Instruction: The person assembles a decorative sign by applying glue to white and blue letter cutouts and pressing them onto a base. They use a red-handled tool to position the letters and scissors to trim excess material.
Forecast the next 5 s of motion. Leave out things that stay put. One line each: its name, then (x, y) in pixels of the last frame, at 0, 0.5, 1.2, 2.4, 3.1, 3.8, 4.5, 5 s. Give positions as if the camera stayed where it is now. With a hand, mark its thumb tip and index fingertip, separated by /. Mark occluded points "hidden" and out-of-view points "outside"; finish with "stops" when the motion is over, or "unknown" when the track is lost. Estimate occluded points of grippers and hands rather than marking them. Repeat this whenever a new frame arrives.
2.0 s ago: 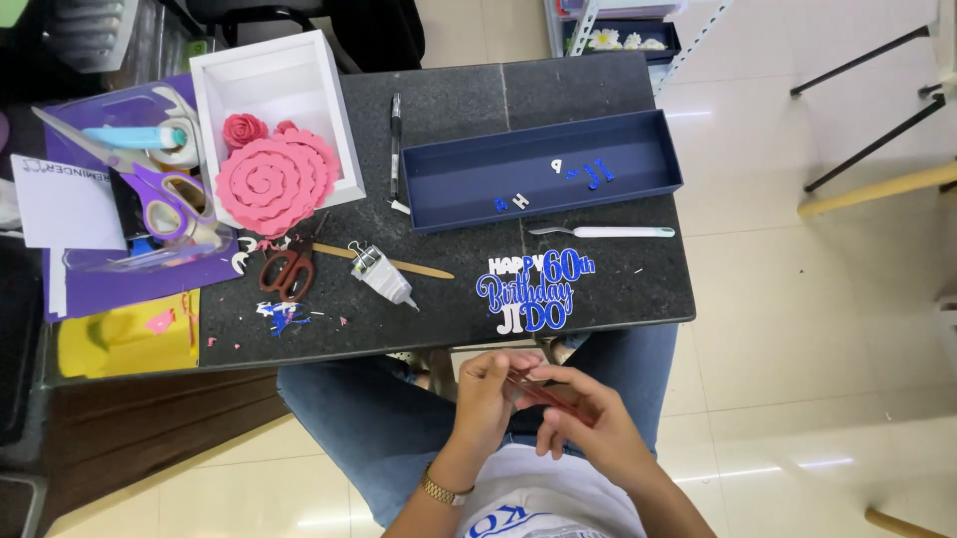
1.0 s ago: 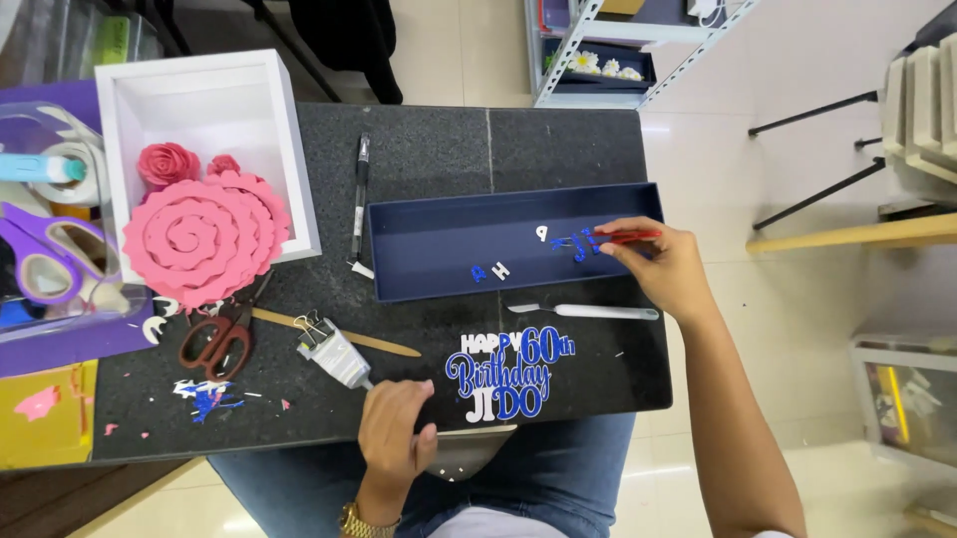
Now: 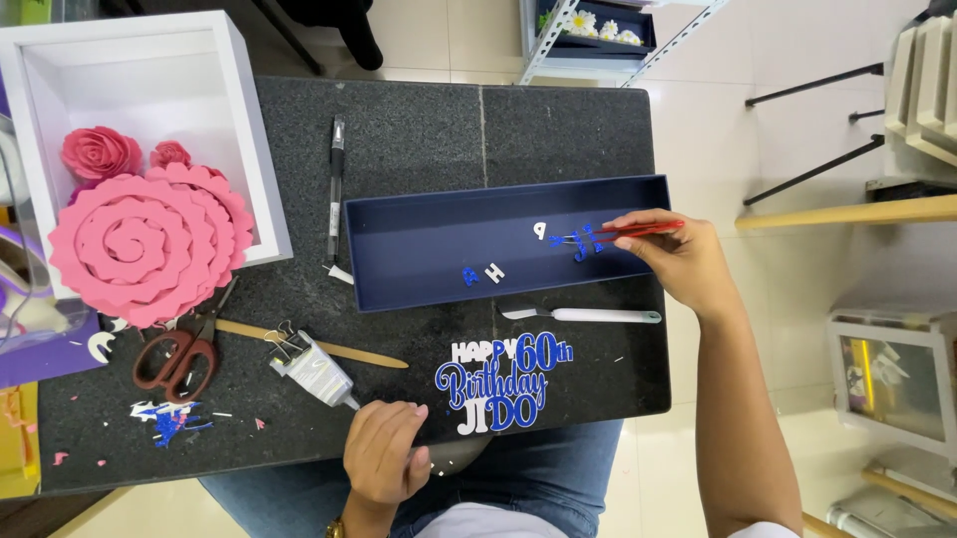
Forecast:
red-handled tweezers: (634, 230) (634, 233) (634, 239) (580, 371) (545, 392) outside outside outside
small blue and white letter Y cutout: (556, 241) (556, 241) (555, 244) (454, 326) (428, 348) outside outside outside
left hand: (423, 452)/(424, 415) (424, 452)/(425, 416) (422, 452)/(424, 420) (412, 451)/(419, 427) (432, 343)/(422, 340) outside outside outside
right hand: (620, 243)/(616, 228) (617, 245)/(614, 229) (619, 251)/(616, 232) (569, 375)/(578, 366) (526, 396)/(538, 382) outside outside outside

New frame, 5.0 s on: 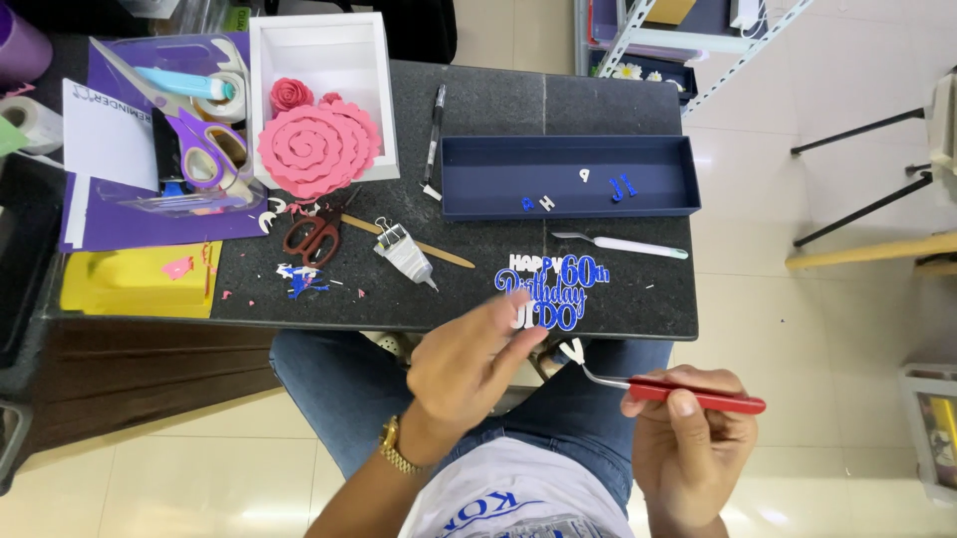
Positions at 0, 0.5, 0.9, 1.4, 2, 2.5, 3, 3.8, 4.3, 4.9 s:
red-handled tweezers: (676, 395) (452, 363) (348, 397) (392, 420) (431, 449) (434, 451) (436, 452) (434, 451) (429, 446) (371, 425)
glue tube with binder clip: (404, 254) (404, 254) (400, 259) (567, 351) (582, 426) (586, 425) (599, 409) (586, 422) (613, 407) (412, 240)
small blue and white letter Y cutout: (573, 351) (374, 317) (302, 319) (393, 347) (446, 377) (449, 380) (453, 381) (453, 378) (450, 374) (316, 335)
left hand: (534, 348)/(538, 317) (431, 354)/(452, 351) (340, 371)/(358, 388) (398, 410)/(412, 438) (441, 442)/(454, 469) (444, 444)/(455, 472) (447, 445)/(460, 471) (445, 443)/(462, 469) (439, 439)/(459, 466) (349, 389)/(369, 407)
right hand: (675, 394)/(665, 378) (455, 371)/(452, 355) (395, 267)/(420, 249) (566, 331)/(563, 316) (574, 411)/(604, 401) (584, 419)/(612, 396) (605, 360)/(586, 332) (573, 427)/(599, 399) (613, 394)/(641, 380) (403, 254)/(420, 235)

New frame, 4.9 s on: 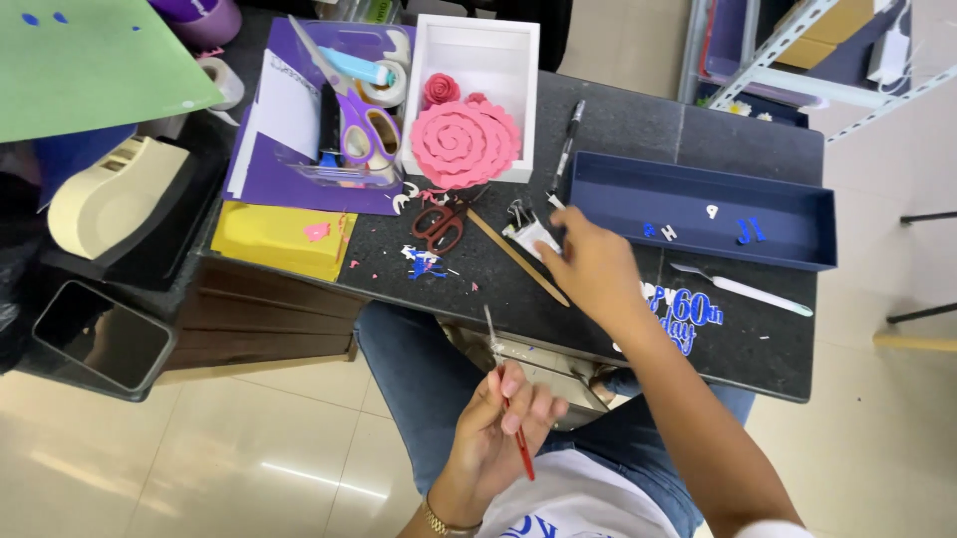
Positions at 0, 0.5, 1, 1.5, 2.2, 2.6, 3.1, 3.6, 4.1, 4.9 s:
red-handled tweezers: (511, 411) (609, 427) (669, 376) (635, 352) (638, 341) (640, 340) (694, 340) (717, 313) stops
small blue and white letter Y cutout: (487, 315) (603, 361) (636, 330) (660, 308) hidden hidden hidden (687, 267) stops
left hand: (495, 372)/(511, 393) (611, 401)/(604, 425) (660, 288)/(671, 283) (670, 269)/(681, 265) (664, 280)/(684, 272) (665, 277)/(683, 271) (668, 277)/(684, 271) (665, 267)/(689, 270) stops
right hand: (540, 252)/(558, 236) (610, 431)/(589, 419) (668, 377)/(656, 374) (635, 351)/(627, 352) (637, 342)/(628, 344) (637, 341)/(629, 343) (687, 353)/(687, 341) (714, 316)/(717, 307) stops

